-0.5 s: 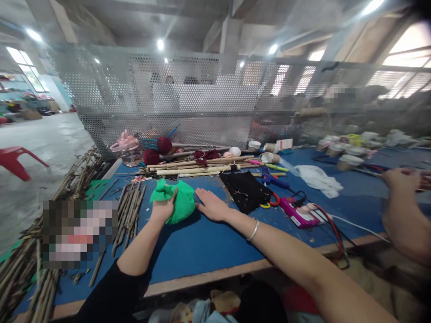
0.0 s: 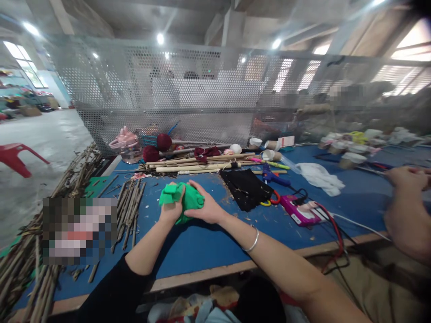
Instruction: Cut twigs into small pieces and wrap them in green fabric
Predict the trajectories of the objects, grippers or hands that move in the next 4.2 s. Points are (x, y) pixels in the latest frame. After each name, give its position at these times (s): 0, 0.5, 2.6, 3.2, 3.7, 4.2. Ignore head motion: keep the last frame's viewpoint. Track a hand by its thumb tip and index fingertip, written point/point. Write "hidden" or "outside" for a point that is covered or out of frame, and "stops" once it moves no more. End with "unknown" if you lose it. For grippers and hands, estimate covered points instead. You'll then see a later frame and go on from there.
green fabric bundle: (185, 199) (190, 199) (198, 202) (205, 193) (201, 199) (196, 206)
left hand: (185, 188)/(184, 193) (186, 195)/(187, 197) (202, 195)/(208, 183) (201, 187)/(201, 192) unknown
right hand: (185, 213)/(189, 182) (200, 192)/(202, 189) (189, 195)/(187, 193) (199, 184)/(194, 187) unknown

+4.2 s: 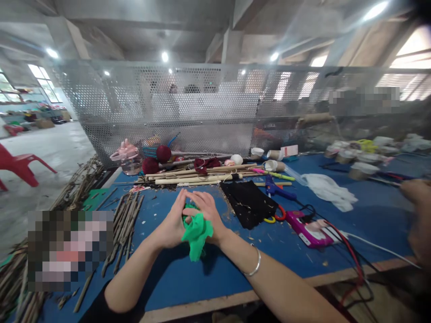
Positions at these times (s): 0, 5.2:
green fabric bundle: (194, 224) (183, 220)
right hand: (186, 219)/(183, 216) (194, 205)/(188, 203)

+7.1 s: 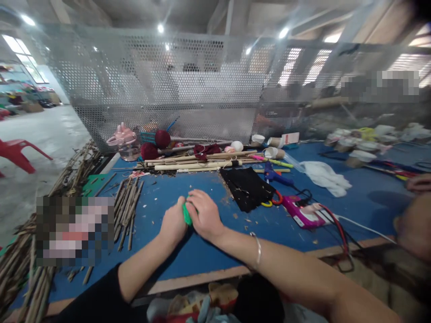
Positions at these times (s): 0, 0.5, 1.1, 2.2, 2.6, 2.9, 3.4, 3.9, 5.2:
green fabric bundle: (187, 214) (194, 197) (192, 202) (182, 205) (193, 194) (191, 191) (195, 193) (193, 199) (196, 206)
left hand: (188, 203)/(187, 201) (187, 188)/(186, 189) (187, 197)/(189, 196) (186, 199)/(185, 192) (180, 187)/(178, 174) (194, 200)/(184, 174) (188, 195)/(186, 184) (184, 188)/(184, 188) (205, 225)/(208, 205)
right hand: (189, 193)/(186, 195) (189, 175)/(189, 179) (191, 184)/(188, 189) (181, 209)/(176, 193) (188, 189)/(182, 188) (188, 189)/(184, 184) (191, 188)/(186, 182) (183, 201)/(183, 197) (191, 193)/(181, 194)

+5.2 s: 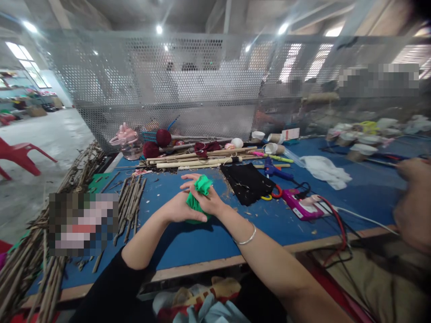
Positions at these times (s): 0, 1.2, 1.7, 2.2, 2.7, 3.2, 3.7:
green fabric bundle: (197, 200) (187, 197) (183, 192) (182, 189) (187, 193) (202, 208) (196, 203)
left hand: (205, 218)/(209, 199) (186, 180)/(190, 186) (175, 177)/(182, 185) (166, 176)/(179, 179) (175, 178)/(178, 178) (201, 199)/(198, 190) (184, 188)/(186, 188)
right hand: (191, 187)/(182, 189) (189, 207)/(189, 177) (189, 195)/(191, 177) (198, 185)/(201, 185) (201, 195)/(202, 188) (204, 185)/(205, 179) (214, 213)/(213, 209)

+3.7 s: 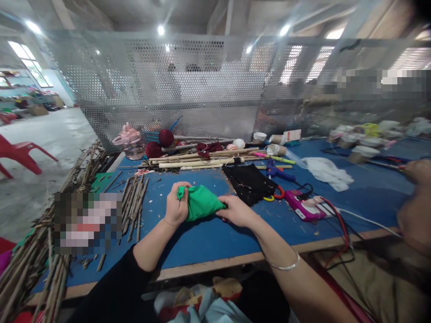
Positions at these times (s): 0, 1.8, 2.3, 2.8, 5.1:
green fabric bundle: (199, 203) (193, 206) (205, 202) (209, 192) (195, 202)
left hand: (188, 187)/(189, 188) (189, 189)/(193, 195) (212, 196)/(219, 187) (217, 195)/(207, 165) unknown
right hand: (216, 213)/(216, 209) (189, 225)/(185, 176) unknown

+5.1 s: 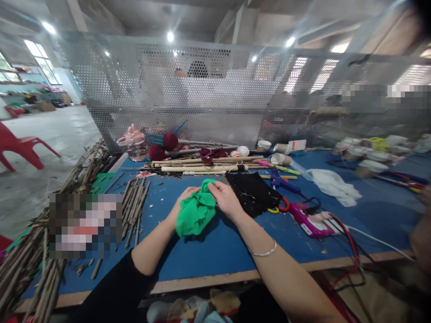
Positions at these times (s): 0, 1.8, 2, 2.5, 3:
green fabric bundle: (197, 210) (198, 205) (201, 209) (202, 202) (210, 210)
right hand: (208, 185)/(207, 193) (189, 186)/(191, 186) (198, 200)/(196, 196) (195, 193)/(197, 182) (203, 188)/(200, 191)

